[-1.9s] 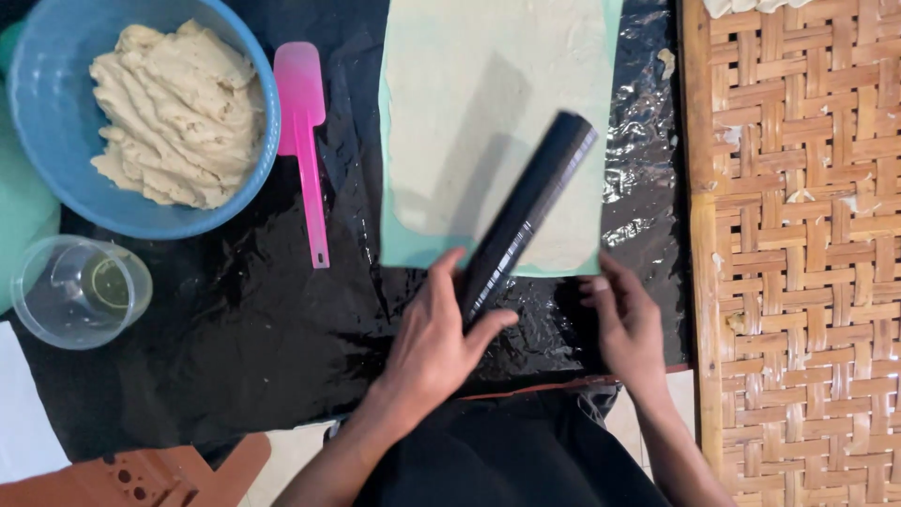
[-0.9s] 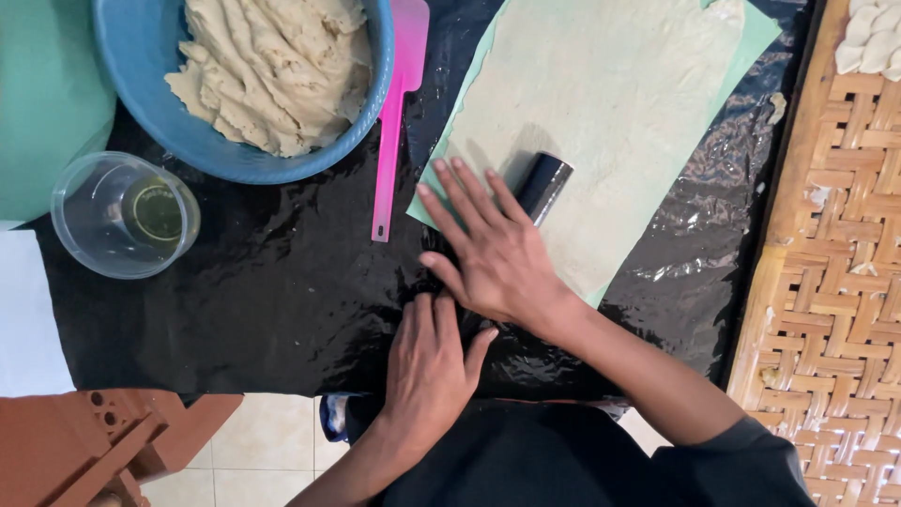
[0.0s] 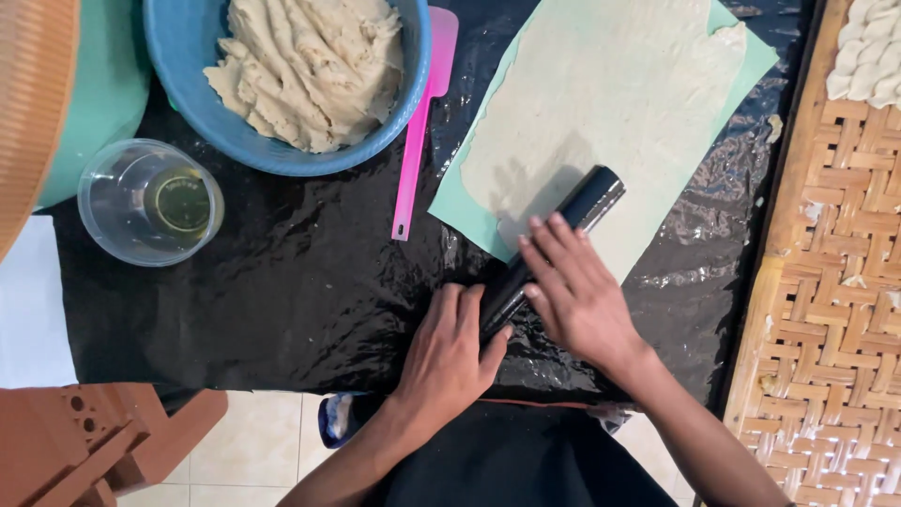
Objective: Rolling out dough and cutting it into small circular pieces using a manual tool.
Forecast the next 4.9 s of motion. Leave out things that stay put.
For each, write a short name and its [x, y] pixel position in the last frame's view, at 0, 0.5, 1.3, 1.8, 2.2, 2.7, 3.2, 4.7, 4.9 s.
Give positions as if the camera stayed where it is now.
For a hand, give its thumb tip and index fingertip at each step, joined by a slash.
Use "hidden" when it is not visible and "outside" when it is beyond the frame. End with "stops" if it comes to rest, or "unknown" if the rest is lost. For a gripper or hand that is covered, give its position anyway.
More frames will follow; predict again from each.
black rolling pin: [538, 262] [496, 237] [516, 209] [654, 234] [636, 212] [615, 232] [610, 279] [674, 280] [680, 267]
green sheet with rolled dough: [602, 127] [602, 127] [633, 128] [666, 111] [654, 102] stops
left hand: [506, 332]/[479, 289] [464, 307]/[419, 262] [461, 297]/[427, 255] [517, 241]/[539, 187] [519, 215]/[542, 168] [546, 277]/[556, 201] [535, 276]/[549, 230] [551, 276]/[586, 224] [539, 251]/[567, 203]
right hand: [530, 279]/[533, 235] [415, 225]/[403, 160] [535, 276]/[521, 248] [646, 289]/[644, 272] [679, 167]/[725, 115] [638, 249]/[691, 196] [668, 313]/[696, 262] [747, 333]/[775, 260] [885, 334]/outside

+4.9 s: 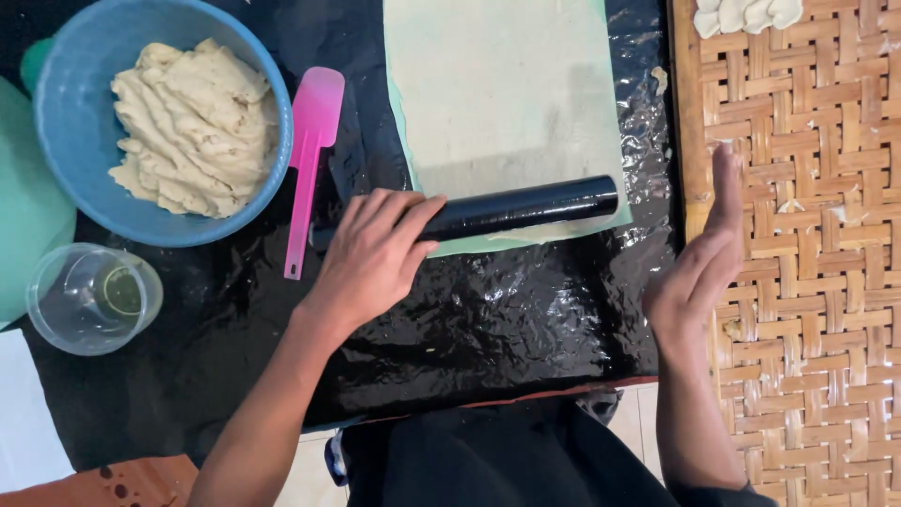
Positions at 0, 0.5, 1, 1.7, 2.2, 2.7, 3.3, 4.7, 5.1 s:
black rolling pin: [467, 217] [457, 238] [491, 182] [514, 249] [346, 137] [336, 155] stops
pink spatula: [308, 161] [308, 161] [308, 161] [308, 161] [308, 161] [295, 154] [178, 204] [204, 205] [375, 295]
small lump of dough: hidden hidden hidden hidden hidden hidden hidden [260, 99] [433, 233]
left hand: [433, 246]/[439, 196] [447, 271]/[439, 218] [466, 196]/[482, 157] [458, 275]/[465, 230] [351, 199]/[312, 167] [293, 216]/[281, 193] [166, 223]/[155, 191] [172, 234]/[175, 216] [368, 328]/[363, 284]
right hand: [721, 228]/[731, 153] [656, 240]/[653, 207] [611, 143]/[623, 96] [591, 271]/[614, 229] [493, 260]/[484, 244] [506, 258]/[489, 246] [420, 252]/[417, 217] [329, 227]/[353, 222] [474, 278]/[463, 264]

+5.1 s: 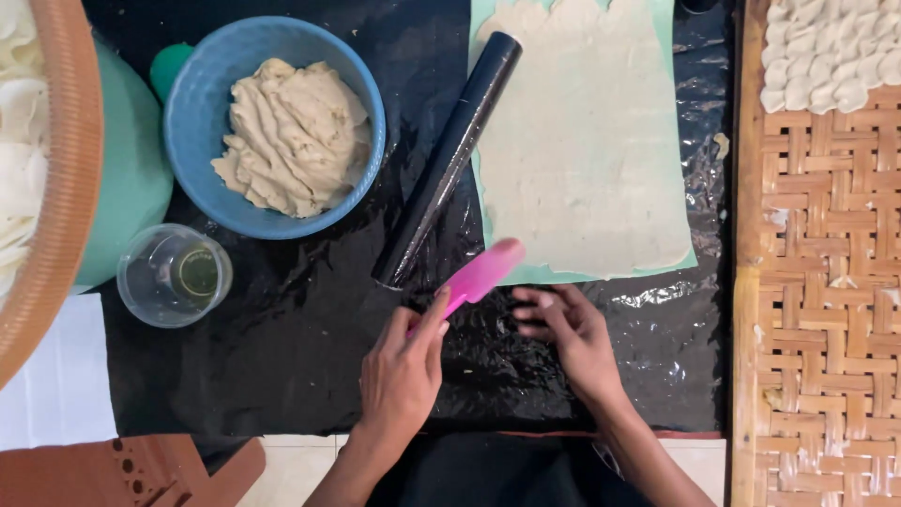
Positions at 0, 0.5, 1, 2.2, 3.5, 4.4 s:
black rolling pin: [448, 159] [448, 159] [448, 159] [448, 159] [448, 159] [549, 254]
pink spatula: [450, 299] [471, 307] [473, 296] [487, 297] [283, 175] [288, 177]
small lump of dough: [508, 251] [519, 244] [528, 238] [527, 241] [530, 238] hidden
left hand: [441, 328]/[445, 287] [459, 347]/[481, 283] [471, 321]/[488, 274] [477, 338]/[504, 276] [308, 187]/[274, 142] [480, 276]/[499, 234]
right hand: [543, 299]/[531, 284] [551, 284]/[530, 285] [553, 281]/[531, 282] [551, 281]/[531, 282] [556, 282]/[533, 278] [583, 243]/[589, 200]

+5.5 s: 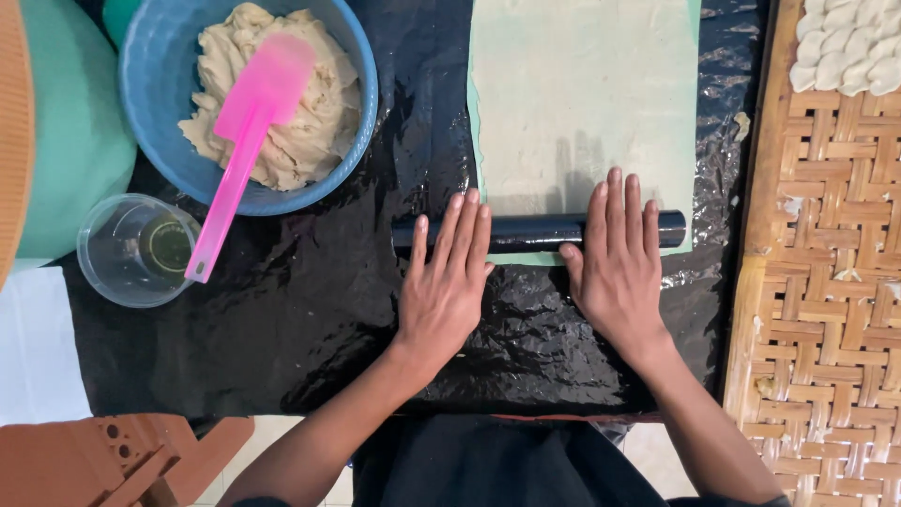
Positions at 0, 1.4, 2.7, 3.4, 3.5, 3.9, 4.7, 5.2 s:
black rolling pin: [538, 234] [492, 287] [582, 268] [445, 183] [418, 150] [392, 81] stops
green sheet with rolled dough: [583, 106] [583, 106] [583, 106] [583, 106] [583, 106] [604, 138] [619, 211] [614, 216]
left hand: [492, 266]/[480, 204] [507, 368]/[468, 315] [586, 372]/[539, 293] [478, 286]/[425, 242] [454, 253]/[391, 200] [488, 211]/[445, 155] [510, 39]/[510, 41] [514, 54]/[514, 50]
right hand: [566, 241]/[605, 184] [437, 322]/[446, 254] [588, 279]/[609, 225] [592, 286]/[581, 274] [598, 267]/[582, 261] [609, 279]/[600, 287] [767, 20]/outside outside

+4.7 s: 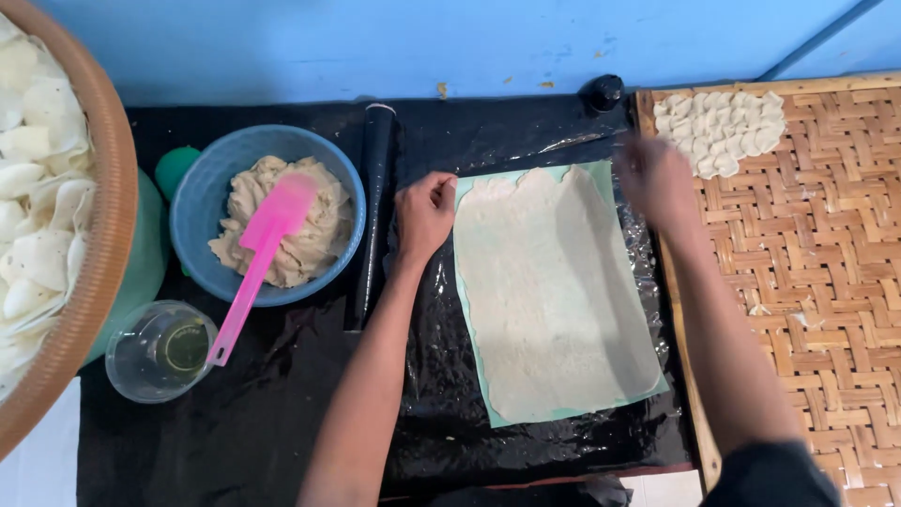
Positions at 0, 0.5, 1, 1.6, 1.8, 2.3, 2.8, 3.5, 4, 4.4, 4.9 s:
small black round cutter: [602, 94] [597, 96] [479, 225] [449, 215] [445, 217] [474, 210] [491, 218] [491, 212] [535, 210] [520, 204] [520, 203]
right hand: [618, 156]/[621, 142] [594, 104]/[630, 64] [486, 240]/[510, 212] [462, 229]/[486, 207] [461, 229]/[482, 204] [477, 221]/[499, 199] [498, 232]/[519, 200] [486, 223]/[517, 206] [538, 219]/[543, 196] [531, 223]/[545, 184] [518, 217]/[543, 200]

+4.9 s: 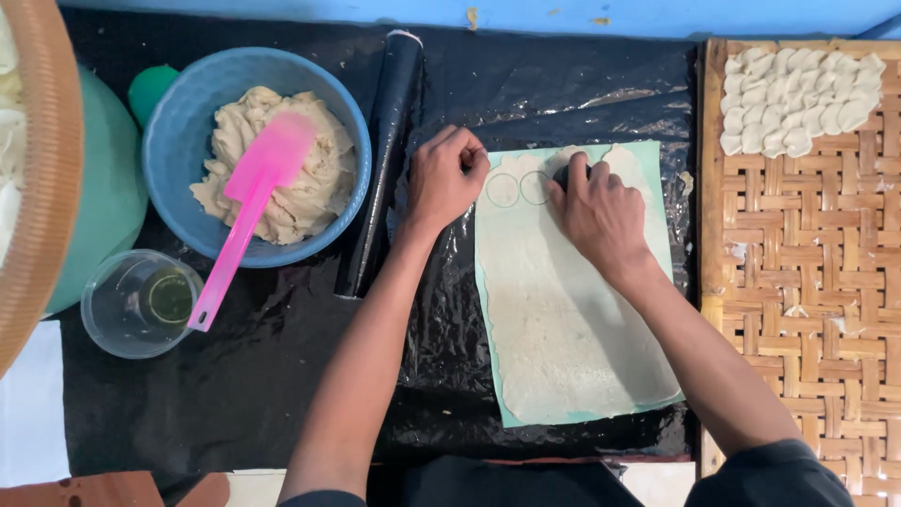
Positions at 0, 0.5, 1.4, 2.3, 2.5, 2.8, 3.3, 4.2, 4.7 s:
small black round cutter: [565, 180] [567, 178] [597, 181] [637, 178] [633, 177] [629, 179] [588, 211] [486, 218] [530, 220]
right hand: [549, 189]/[580, 172] [555, 188]/[582, 160] [580, 187]/[618, 175] [619, 192]/[653, 168] [616, 179]/[655, 181] [610, 182]/[650, 178] [571, 222]/[602, 195] [470, 232]/[504, 212] [519, 237]/[543, 202]

